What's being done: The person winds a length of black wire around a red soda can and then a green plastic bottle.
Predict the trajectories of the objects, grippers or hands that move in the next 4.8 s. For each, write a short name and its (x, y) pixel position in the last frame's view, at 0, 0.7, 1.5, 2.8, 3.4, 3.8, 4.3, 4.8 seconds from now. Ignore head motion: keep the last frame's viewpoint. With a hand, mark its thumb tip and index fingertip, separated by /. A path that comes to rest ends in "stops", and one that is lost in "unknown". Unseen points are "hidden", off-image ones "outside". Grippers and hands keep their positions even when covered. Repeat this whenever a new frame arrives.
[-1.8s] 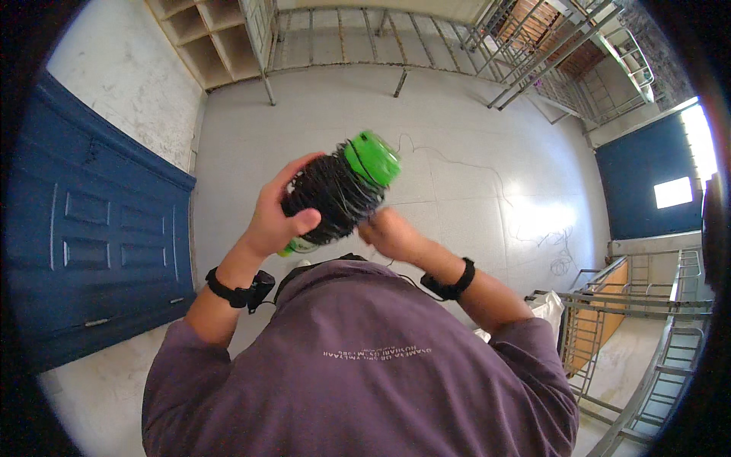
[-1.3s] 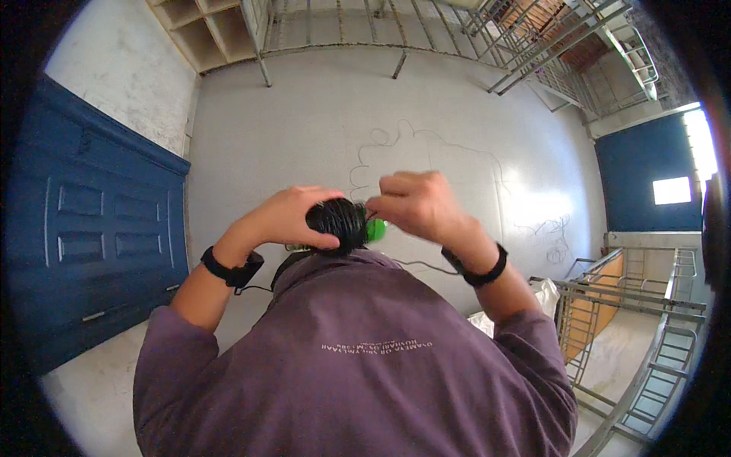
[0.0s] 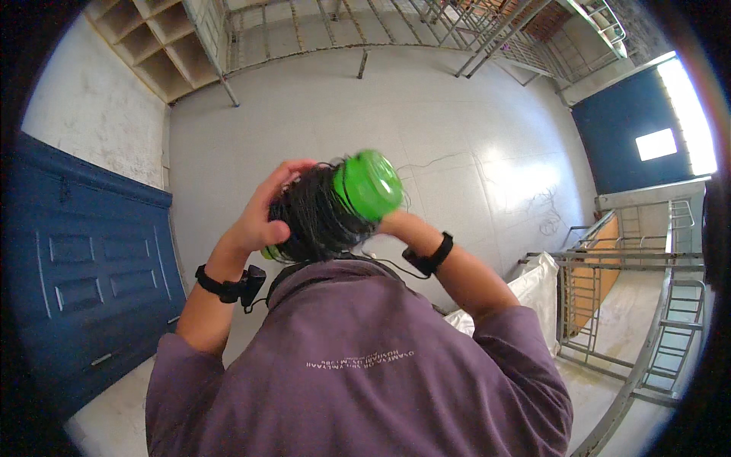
green plastic bottle wrapped in wire: (326, 209) (375, 226) (370, 201) (268, 214) (264, 130) (350, 164) (431, 223) (390, 125)
black wire: (368, 234) (395, 248) (392, 226) (313, 247) (325, 195) (393, 206) (415, 194) (398, 167)
left hand: (288, 233)/(313, 159) (374, 233)/(376, 199) (330, 182)/(364, 189) (227, 211)/(283, 183) (225, 120)/(273, 127) (341, 166)/(341, 138) (416, 208)/(427, 202) (353, 96)/(383, 113)
right hand: (331, 211)/(332, 208) (400, 263)/(406, 256) (395, 242)/(395, 235) (296, 227)/(291, 206) (333, 221)/(342, 223) (405, 223)/(413, 219) (415, 187)/(423, 182) (401, 160)/(397, 168)

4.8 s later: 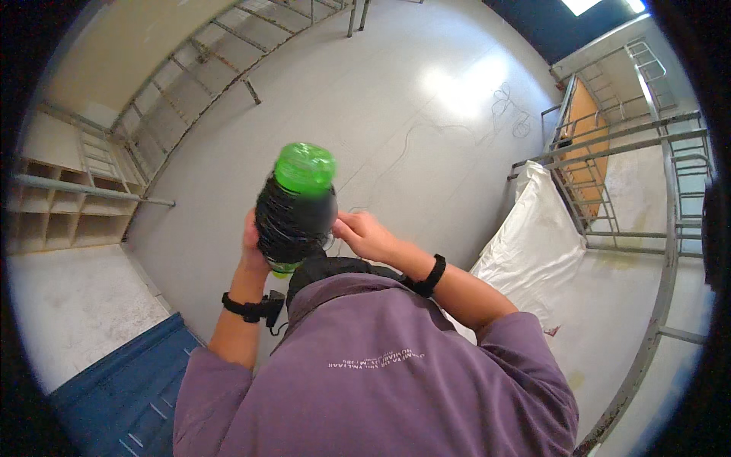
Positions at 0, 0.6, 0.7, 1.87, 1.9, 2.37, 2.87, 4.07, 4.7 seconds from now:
green plastic bottle wrapped in wire: (297, 213) (195, 164) (209, 152) (252, 228) (256, 224) (244, 205) (208, 217) (191, 215) (236, 198)
black wire: (333, 231) (280, 169) (276, 172) (287, 178) (288, 179) (276, 174) (278, 258) (223, 242) (245, 221)
left hand: (240, 225)/(284, 195) (161, 178)/(207, 147) (168, 165)/(208, 139) (218, 210)/(291, 191) (219, 203)/(291, 187) (190, 189)/(274, 151) (165, 216)/(205, 199) (157, 202)/(202, 197) (230, 194)/(255, 175)
right hand: (332, 226)/(335, 228) (299, 178)/(303, 185) (293, 184)/(299, 186) (288, 170)/(286, 164) (289, 173)/(285, 166) (283, 198)/(280, 182) (299, 277)/(301, 270) (223, 242)/(228, 240) (254, 227)/(257, 223)

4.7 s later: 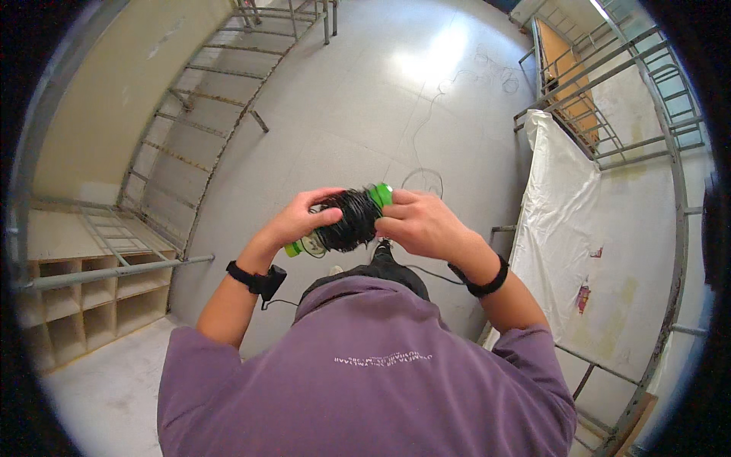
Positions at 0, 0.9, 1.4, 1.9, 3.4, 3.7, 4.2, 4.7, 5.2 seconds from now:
green plastic bottle wrapped in wire: (344, 219) (447, 136) (418, 60) (345, 23) (455, 15) (484, 38) (495, 23) outside outside
black wire: (376, 234) (442, 119) (412, 116) (390, 47) (470, 45) (492, 48) (485, 29) (459, 10) outside
left hand: (343, 216)/(350, 192) (424, 123)/(438, 128) (394, 51)/(412, 65) (340, 24)/(341, 23) (452, 18)/(445, 4) (476, 41)/(479, 23) outside/(486, 10) outside outside
right hand: (387, 237)/(391, 231) (445, 129)/(448, 122) (407, 101)/(400, 90) (405, 59)/(410, 57) (477, 58)/(472, 54) (494, 53)/(502, 55) (489, 33)/(497, 36) (471, 19)/(472, 17) (439, 4)/(433, 2)

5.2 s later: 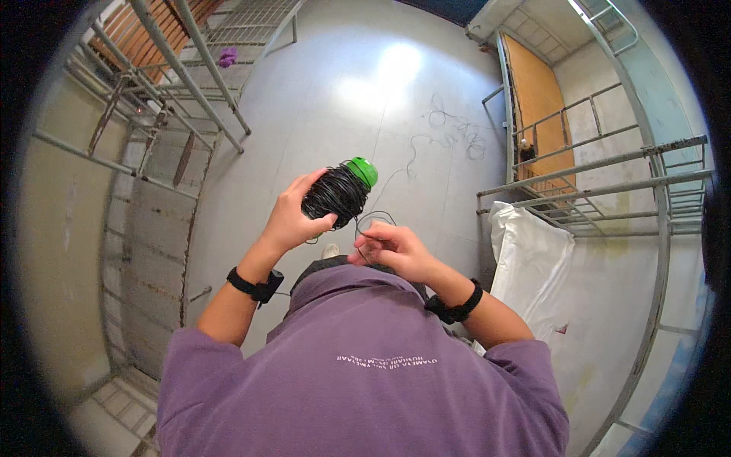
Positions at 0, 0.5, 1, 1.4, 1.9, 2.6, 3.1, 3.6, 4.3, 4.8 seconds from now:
green plastic bottle wrapped in wire: (337, 194) (334, 158) (356, 248) (407, 292) (367, 274) (333, 339) (317, 318) (388, 287) (449, 390) (415, 263)
black wire: (359, 226) (356, 208) (377, 230) (423, 288) (395, 336) (384, 345) (345, 320) (397, 346) (441, 323) (426, 332)
left hand: (330, 215)/(324, 169) (326, 186)/(323, 135) (336, 260)/(369, 222) (375, 329)/(392, 251) (365, 292)/(344, 248) (313, 349)/(345, 324) (285, 337)/(320, 285) (384, 299)/(385, 260) (431, 408)/(456, 358) (409, 276)/(403, 238)
right hand: (368, 255)/(358, 248) (385, 246)/(364, 228) (384, 241)/(382, 233) (405, 278)/(401, 266) (414, 362)/(415, 356) (400, 341)/(404, 333) (342, 317)/(347, 311) (401, 362)/(406, 359) (437, 329)/(441, 327) (432, 357)/(436, 353)

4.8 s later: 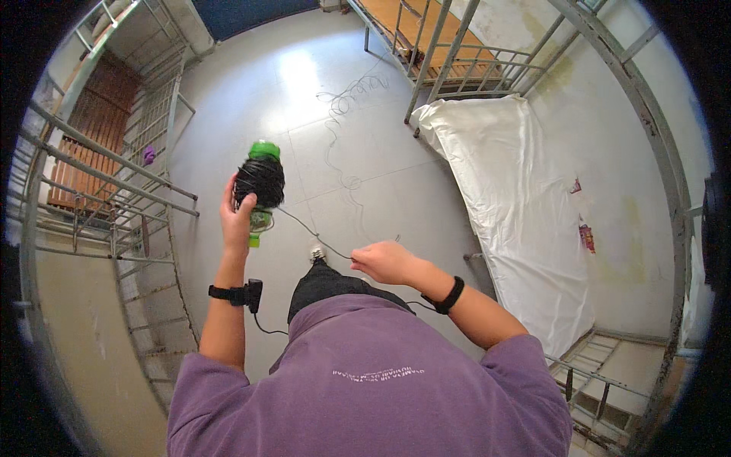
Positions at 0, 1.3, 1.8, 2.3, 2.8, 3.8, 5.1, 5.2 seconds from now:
green plastic bottle wrapped in wire: (260, 185) (231, 224) (197, 185) (227, 228) (232, 135) (324, 105) (208, 153) (207, 156)
black wire: (326, 243) (240, 177) (225, 204) (226, 190) (292, 180) (360, 170) (241, 178) (238, 179)
left hand: (252, 196)/(242, 175) (215, 229)/(238, 197) (186, 202)/(189, 180) (209, 240)/(231, 204) (222, 149)/(224, 130) (313, 116)/(297, 96) (199, 170)/(189, 146) (200, 172)/(188, 149)
right hand: (353, 268)/(360, 263) (237, 171)/(242, 164) (234, 219)/(236, 216) (228, 188)/(228, 184) (307, 204)/(311, 201) (370, 188)/(376, 184) (245, 183)/(253, 182) (245, 186)/(255, 186)

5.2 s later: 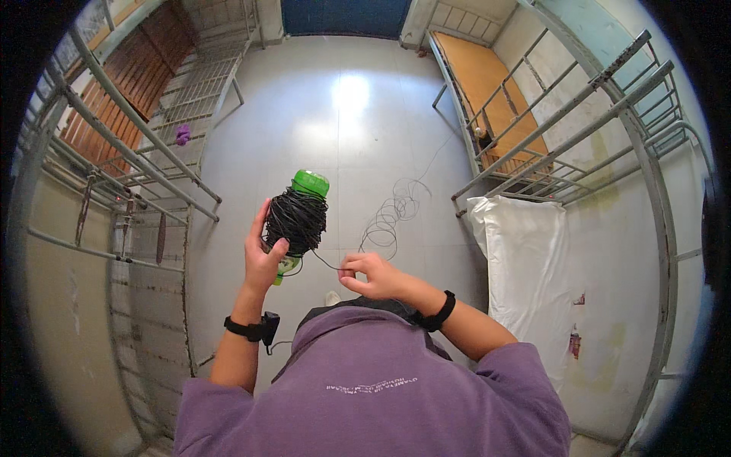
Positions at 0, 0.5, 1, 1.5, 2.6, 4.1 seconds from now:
green plastic bottle wrapped in wire: (296, 223) (320, 285) (290, 217) (395, 294) (508, 246) (373, 166)
black wire: (331, 266) (338, 254) (337, 262) (416, 258) (513, 252) (405, 228)
left hand: (284, 242)/(270, 199) (303, 297)/(319, 256) (281, 234)/(268, 201) (364, 302)/(397, 258) (500, 260)/(485, 211) (357, 189)/(341, 142)
right hand: (341, 281)/(348, 281) (346, 253)/(347, 246) (349, 279)/(352, 277) (406, 260)/(410, 259) (501, 243)/(495, 240) (413, 254)/(420, 253)

